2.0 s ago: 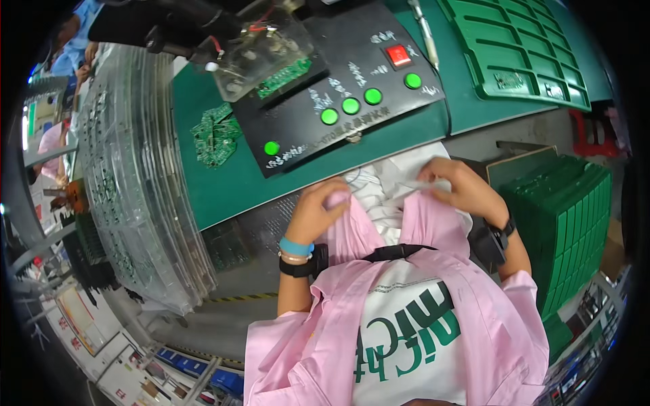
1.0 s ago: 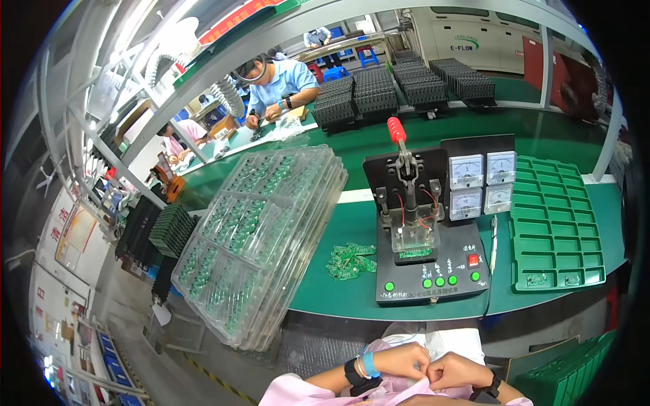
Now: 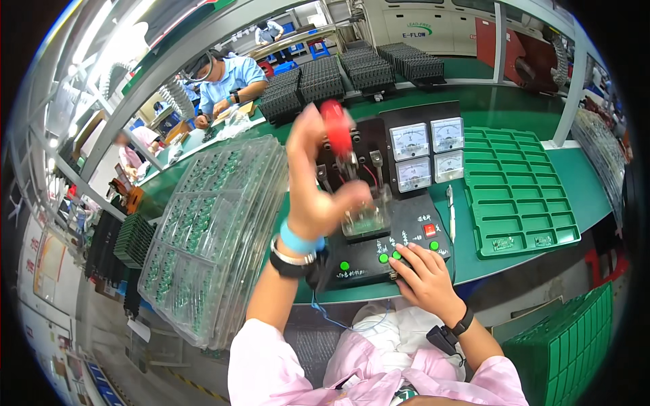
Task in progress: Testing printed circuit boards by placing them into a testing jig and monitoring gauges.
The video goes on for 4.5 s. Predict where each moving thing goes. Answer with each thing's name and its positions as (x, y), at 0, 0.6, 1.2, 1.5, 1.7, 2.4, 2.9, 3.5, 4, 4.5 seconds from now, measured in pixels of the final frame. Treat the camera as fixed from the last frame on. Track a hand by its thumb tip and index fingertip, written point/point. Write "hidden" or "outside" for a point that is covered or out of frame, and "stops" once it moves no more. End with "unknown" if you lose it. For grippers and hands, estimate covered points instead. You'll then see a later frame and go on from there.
red-handled toggle clamp lever: (336, 126) (353, 194) (353, 194) (353, 194) (355, 202) (330, 106) (330, 106) (330, 106) (331, 109) (362, 172)
small green circuit board: (365, 225) (365, 225) (365, 225) (365, 225) (365, 226) (368, 227) (396, 213) hidden hidden hidden
small green circuit board: hidden hidden hidden hidden hidden (303, 243) (302, 247) (354, 223) (360, 225) (366, 227)
left hand: (359, 164)/(322, 107) (334, 268)/(333, 240) (355, 276)/(348, 221) (356, 278)/(350, 222) (355, 270)/(345, 222) (304, 251)/(301, 239) (292, 255)/(299, 240) (356, 243)/(363, 227) (403, 265)/(382, 225) (386, 279)/(384, 265)
right hand: (401, 281)/(392, 259) (410, 281)/(409, 264) (404, 288)/(394, 269) (406, 283)/(394, 262) (347, 202)/(322, 165) (383, 228)/(383, 214) (401, 221)/(408, 214) (493, 213)/(492, 200) (350, 119)/(343, 87) (364, 191)/(354, 157)

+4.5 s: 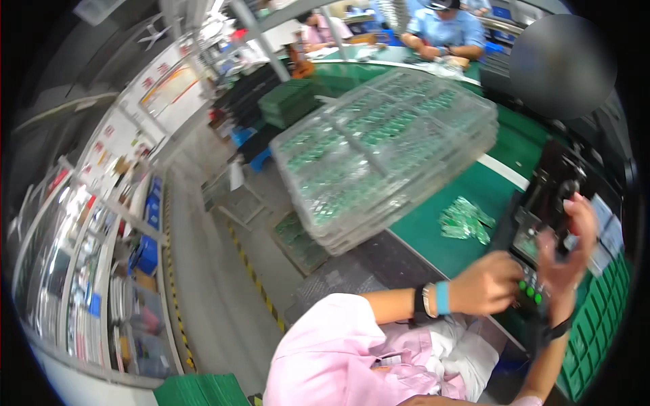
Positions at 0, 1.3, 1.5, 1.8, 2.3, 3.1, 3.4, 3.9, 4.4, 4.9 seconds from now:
red-handled toggle clamp lever: (574, 211) (582, 172) (580, 132) (578, 136) (578, 136) (578, 136) (579, 132) (563, 219) (563, 219) (573, 158)
small green circuit board: (526, 245) (526, 245) (526, 245) (526, 250) (551, 264) (589, 327) stops
small green circuit board: hidden hidden hidden (450, 231) (482, 228) (528, 252) stops
left hand: (504, 304)/(512, 291) (492, 265)/(520, 221) (467, 242)/(480, 217) (444, 242)/(453, 228) (472, 235)/(482, 226) (511, 276)/(530, 256) (508, 294)/(529, 258) (478, 271)/(491, 255) (490, 262)/(514, 222) (490, 261)/(511, 227)
right hand: (560, 224)/(579, 195) (578, 174)/(600, 138) (589, 144)/(596, 134) (541, 262)/(544, 256) (545, 274)/(552, 262) (585, 250)/(596, 232) (571, 138)/(578, 125) (521, 303)/(539, 281) (499, 311)/(516, 292) (569, 166)/(586, 142)

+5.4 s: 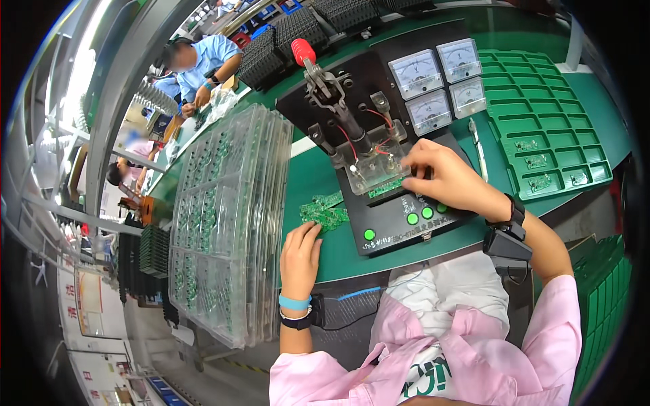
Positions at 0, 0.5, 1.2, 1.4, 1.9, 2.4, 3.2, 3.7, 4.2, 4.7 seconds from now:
red-handled toggle clamp lever: (303, 52) (303, 52) (303, 52) (303, 52) (303, 52) (303, 52) (283, 46) (302, 53) stops
small green circuit board: (385, 188) (382, 188) (516, 125) stops
small green circuit board: (319, 223) (311, 230) (389, 186) (387, 187) (387, 187) (387, 187) (387, 187) (382, 189) (380, 188) (504, 103)
small green circuit board: hidden hidden hidden hidden hidden hidden hidden (315, 224) (324, 218) (374, 193)
left hand: (320, 241)/(318, 227) (311, 239)/(309, 232) (395, 214)/(399, 190) (421, 247)/(426, 208) (389, 217)/(377, 184) (352, 229)/(335, 199) (348, 233)/(336, 198) (314, 234)/(313, 222) (326, 228)/(322, 216) (360, 207)/(369, 195)
right hand: (409, 177)/(406, 165) (391, 182)/(395, 162) (527, 122)/(527, 115) (519, 122)/(518, 113) (437, 234)/(428, 205) (430, 252)/(422, 228) (280, 26)/(286, 4) (397, 186)/(397, 165) (389, 185)/(390, 163) (512, 103)/(511, 101)

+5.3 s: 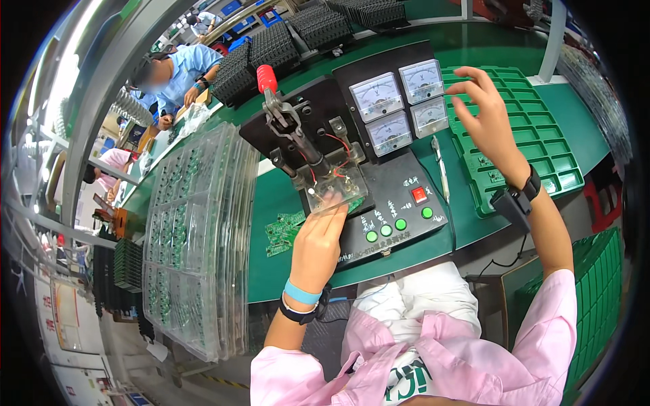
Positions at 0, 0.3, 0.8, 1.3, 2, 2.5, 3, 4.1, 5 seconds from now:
red-handled toggle clamp lever: (266, 79) (266, 79) (268, 73) (316, 179) (316, 179) (256, 75) (267, 78) (267, 78) (262, 79)
small green circuit board: (348, 205) (348, 205) (348, 204) (346, 205) (346, 205) (346, 205) (347, 206) (474, 120) hidden
small green circuit board: hidden hidden hidden hidden hidden hidden (285, 240) (345, 207) (345, 207)
left hand: (335, 227)/(344, 203) (354, 241)/(341, 202) (365, 249)/(339, 204) (324, 256)/(313, 238) (337, 250)/(316, 200) (334, 254)/(312, 214) (287, 251)/(284, 235) (357, 241)/(352, 206) (384, 250)/(349, 216)
right hand: (457, 101)/(454, 92) (381, 112)/(375, 96) (250, 82)/(264, 61) (388, 244)/(374, 220) (393, 257)/(381, 242) (245, 82)/(219, 23) (375, 195)/(372, 183) (483, 117)/(482, 112) (281, 77)/(280, 54)

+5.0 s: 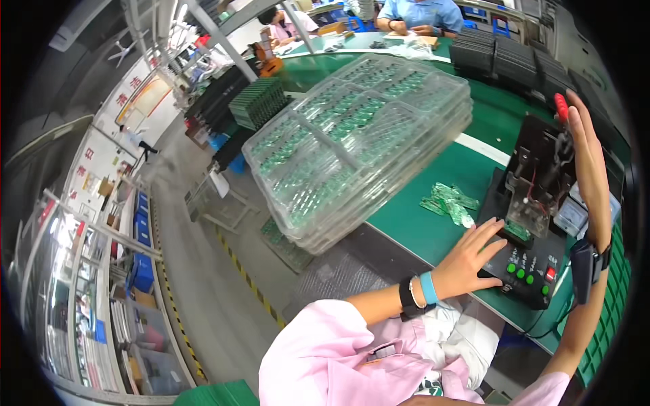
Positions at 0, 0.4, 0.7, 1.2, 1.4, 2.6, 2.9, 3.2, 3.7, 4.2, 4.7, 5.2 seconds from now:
red-handled toggle clamp lever: (562, 107) (559, 202) stops
small green circuit board: (517, 230) (517, 230) (517, 230) (517, 230) (517, 230) (517, 230) (517, 230) (517, 230) (517, 230) (517, 230) (512, 230) (541, 245)
small green circuit board: hidden hidden hidden hidden hidden hidden hidden hidden hidden (440, 205) (449, 216) (509, 227)
left hand: (495, 286)/(505, 239) (493, 280)/(495, 214) (488, 281)/(490, 221) (482, 279)/(485, 230) (482, 280)/(485, 232) (476, 270)/(480, 212) (480, 253)/(494, 198) (475, 253)/(503, 209) (481, 247)/(503, 214) (434, 213)/(441, 202) (443, 221)/(453, 212) (493, 233)/(509, 230)
right hand: (570, 120)/(571, 102) (525, 288)/(538, 258) (520, 313)/(540, 281) unknown

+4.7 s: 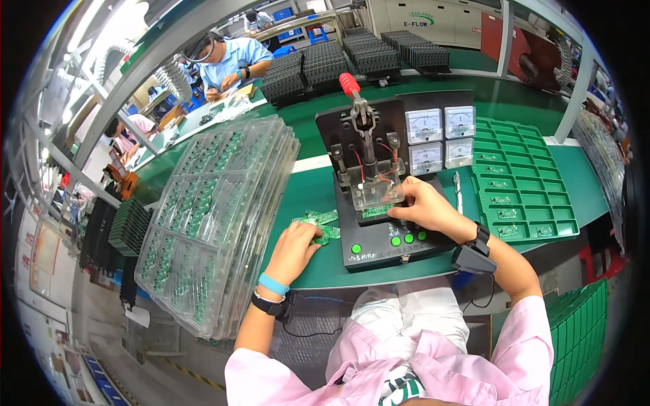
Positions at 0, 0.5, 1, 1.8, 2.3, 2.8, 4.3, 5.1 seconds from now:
red-handled toggle clamp lever: (349, 84) (349, 84) (349, 84) (373, 177) (364, 176) stops
small green circuit board: (377, 211) (409, 203) (494, 139) (485, 144) stops
small green circuit board: (319, 239) (370, 212) (377, 211) stops
left hand: (317, 246)/(320, 234) (361, 226)/(373, 214) (389, 248)/(389, 215) (403, 216)/(391, 160) (350, 270)/(347, 240) (352, 252)/(352, 204) (336, 231)/(337, 219) (309, 249)/(307, 237)
right hand: (391, 216)/(391, 198) (409, 212)/(415, 200) (499, 144)/(501, 139) (479, 184)/(477, 171) (414, 272)/(420, 243) (405, 269)/(404, 247) (353, 318)/(353, 306) (386, 212)/(387, 197)

